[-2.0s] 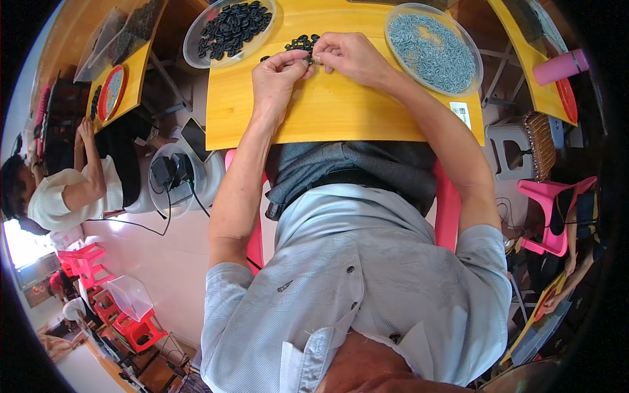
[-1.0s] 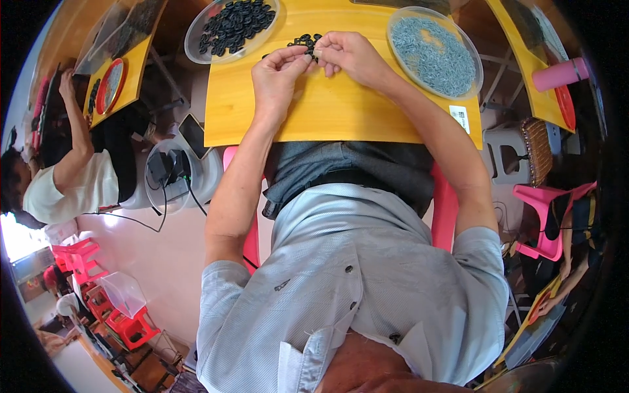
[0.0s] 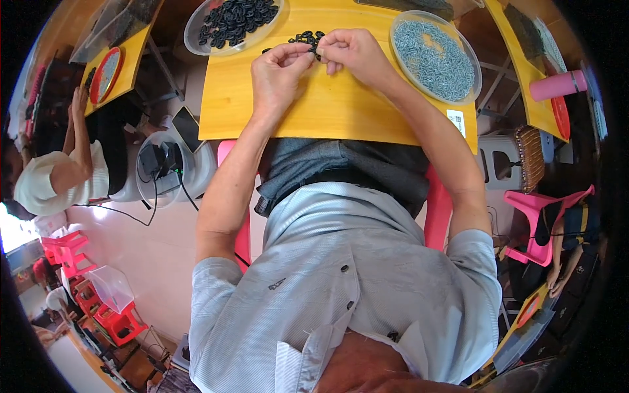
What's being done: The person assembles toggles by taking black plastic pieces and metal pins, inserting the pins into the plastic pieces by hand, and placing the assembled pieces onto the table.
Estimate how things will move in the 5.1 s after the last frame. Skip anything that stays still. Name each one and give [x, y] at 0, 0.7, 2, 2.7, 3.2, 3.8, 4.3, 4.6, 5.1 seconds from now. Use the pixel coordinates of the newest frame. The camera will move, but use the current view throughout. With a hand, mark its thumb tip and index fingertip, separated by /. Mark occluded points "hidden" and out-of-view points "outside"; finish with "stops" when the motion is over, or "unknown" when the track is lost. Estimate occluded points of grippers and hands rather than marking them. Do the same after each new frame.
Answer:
small black plastic toggle plunger: [316, 55] [287, 39] [317, 50] [312, 49] [311, 51] [314, 53] [314, 53] [315, 53] [323, 62]
left hand: [309, 55]/[307, 48] [286, 43]/[283, 37] [317, 53]/[315, 45] [309, 51]/[307, 44] [309, 53]/[307, 46] [311, 52]/[311, 47] [310, 54]/[310, 49] [312, 55]/[311, 49] [327, 73]/[325, 55]
right hand: [321, 51]/[318, 52] [328, 57]/[326, 51] [326, 52]/[321, 47] [329, 44]/[322, 35] [329, 48]/[321, 39] [326, 49]/[319, 44] [324, 49]/[319, 46] [323, 50]/[319, 47] [330, 57]/[330, 52]

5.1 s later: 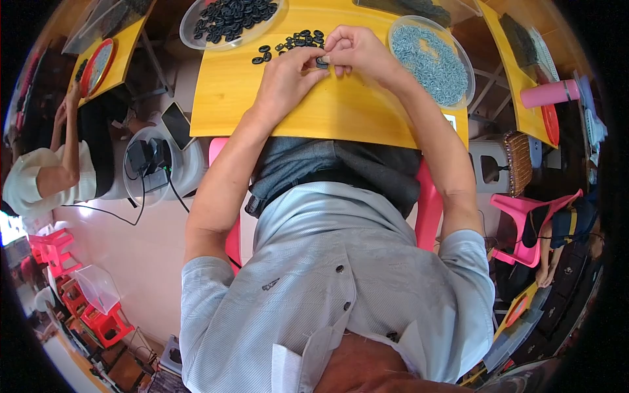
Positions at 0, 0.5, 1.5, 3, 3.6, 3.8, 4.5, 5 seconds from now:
small metal spring pin: hidden hidden hidden hidden [331, 56] [329, 58] [325, 55] [342, 36]
left hand: [323, 73]/[322, 55] [320, 74]/[317, 62] [271, 40]/[270, 34] [308, 61]/[308, 55] [327, 61]/[327, 61] [327, 61]/[330, 63] [324, 61]/[329, 63] [268, 41]/[266, 36]
right hand: [327, 57]/[328, 52] [324, 62]/[326, 57] [348, 45]/[350, 43] [349, 62]/[348, 61] [340, 59]/[339, 55] [336, 60]/[335, 56] [332, 57]/[329, 50] [350, 37]/[344, 34]

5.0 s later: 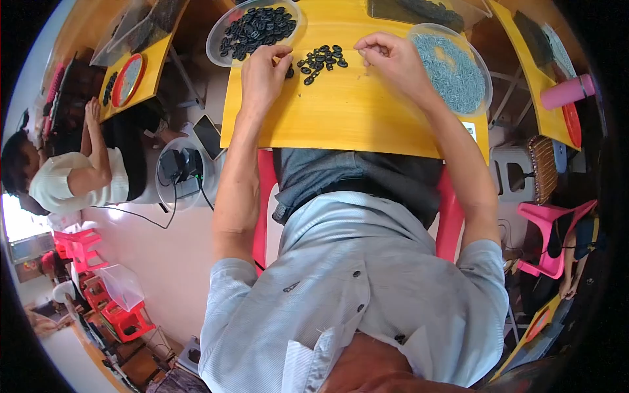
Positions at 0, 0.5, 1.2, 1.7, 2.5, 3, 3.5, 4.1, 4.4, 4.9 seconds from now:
small metal spring pin: [358, 50] [355, 53] [328, 71] [329, 77] [329, 80] hidden hidden hidden hidden hidden
small black plastic toggle plunger: hidden hidden [321, 77] [326, 81] [326, 80] [317, 75] [276, 63] [319, 73] [323, 76] [324, 76]
black oval plastic toggle shell: hidden hidden hidden hidden hidden hidden [317, 73] [338, 67] [336, 69] [334, 70]
left hand: [289, 57]/[287, 52] [295, 64]/[294, 60] [320, 80]/[320, 73] [323, 85]/[324, 78] [326, 84]/[324, 78] [314, 78]/[312, 70] [277, 65]/[273, 60] [317, 77]/[314, 72] [322, 79]/[320, 74] unknown
right hand: [366, 51]/[359, 48] [363, 52]/[358, 49] [339, 76]/[334, 72] [339, 81]/[333, 75] [335, 78]/[334, 79] [336, 69]/[333, 70] [324, 71]/[319, 67] [342, 67]/[337, 65] stops

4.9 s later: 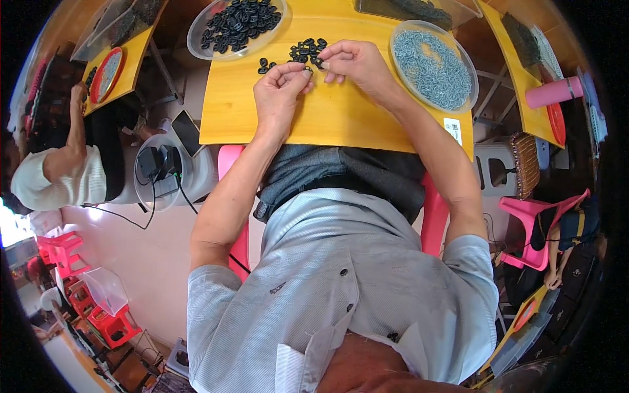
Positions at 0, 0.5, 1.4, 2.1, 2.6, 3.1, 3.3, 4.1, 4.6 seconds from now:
small black plastic toggle plunger: [308, 70] [309, 70] [312, 72] [316, 81] [318, 87] hidden hidden hidden hidden
black oval plastic toggle shell: [319, 64] [315, 67] [315, 69] [320, 82] [322, 88] hidden hidden hidden hidden
right hand: [325, 64]/[320, 59] [321, 68]/[316, 64] [322, 69]/[317, 65] [323, 76]/[323, 70] [326, 81]/[327, 78] [320, 44]/[321, 45] [310, 18]/[307, 16] [308, 67]/[307, 63] [318, 74]/[314, 70]

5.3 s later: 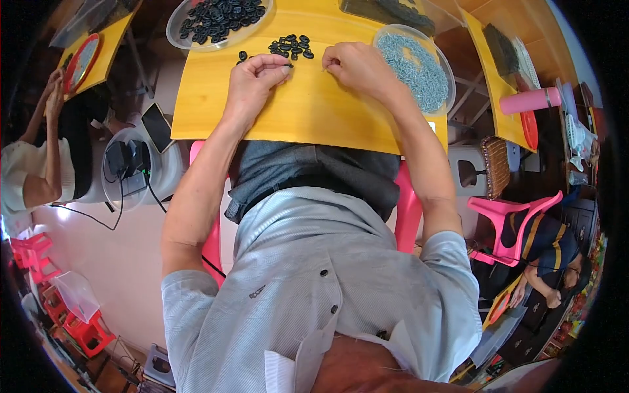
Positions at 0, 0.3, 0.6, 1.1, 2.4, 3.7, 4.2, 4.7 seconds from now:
small black plastic toggle plunger: [290, 66] [292, 68] [294, 71] [296, 74] [294, 68] [279, 58] stops
black oval plastic toggle shell: hidden hidden hidden hidden hidden [313, 49] [304, 56] [295, 67]
left hand: [287, 69]/[288, 62] [290, 71]/[291, 64] [293, 74]/[293, 69] [294, 77]/[294, 72] [291, 73]/[292, 68] [278, 61]/[276, 53] [280, 62]/[278, 50] [276, 60]/[276, 50]
right hand: [333, 63]/[332, 62] [329, 63]/[328, 63] [318, 69]/[318, 67] [310, 71]/[311, 69] [303, 68]/[302, 70] [318, 50]/[320, 45] [307, 53]/[301, 53] [303, 66]/[300, 65]

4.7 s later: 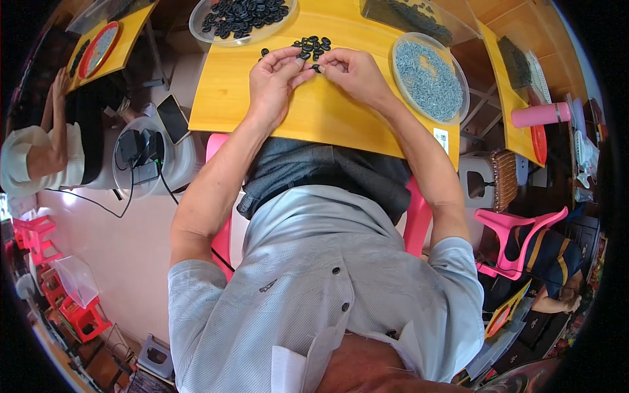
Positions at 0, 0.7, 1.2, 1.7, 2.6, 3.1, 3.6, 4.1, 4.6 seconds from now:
small black plastic toggle plunger: [302, 59] [304, 57] [309, 63] [307, 62] [312, 66] [315, 68] [317, 71] [323, 77] [323, 78]
black oval plastic toggle shell: [316, 68] [324, 60] [315, 65] [372, 120] [372, 120] [372, 110] [341, 73] [340, 80] [335, 79]
left hand: [299, 60]/[299, 49] [300, 58]/[301, 50] [304, 62]/[304, 54] [304, 64]/[305, 56] [307, 68]/[309, 61] [311, 71]/[314, 63] [315, 72]/[317, 63] [320, 79]/[322, 72] [322, 80]/[324, 72]
right hand: [325, 68]/[321, 66] [332, 63]/[331, 55] [325, 69]/[324, 59] [366, 86]/[360, 81] [391, 123]/[388, 113] [373, 113]/[372, 104] [343, 74]/[341, 73] [342, 75]/[339, 79] [342, 78]/[336, 72]

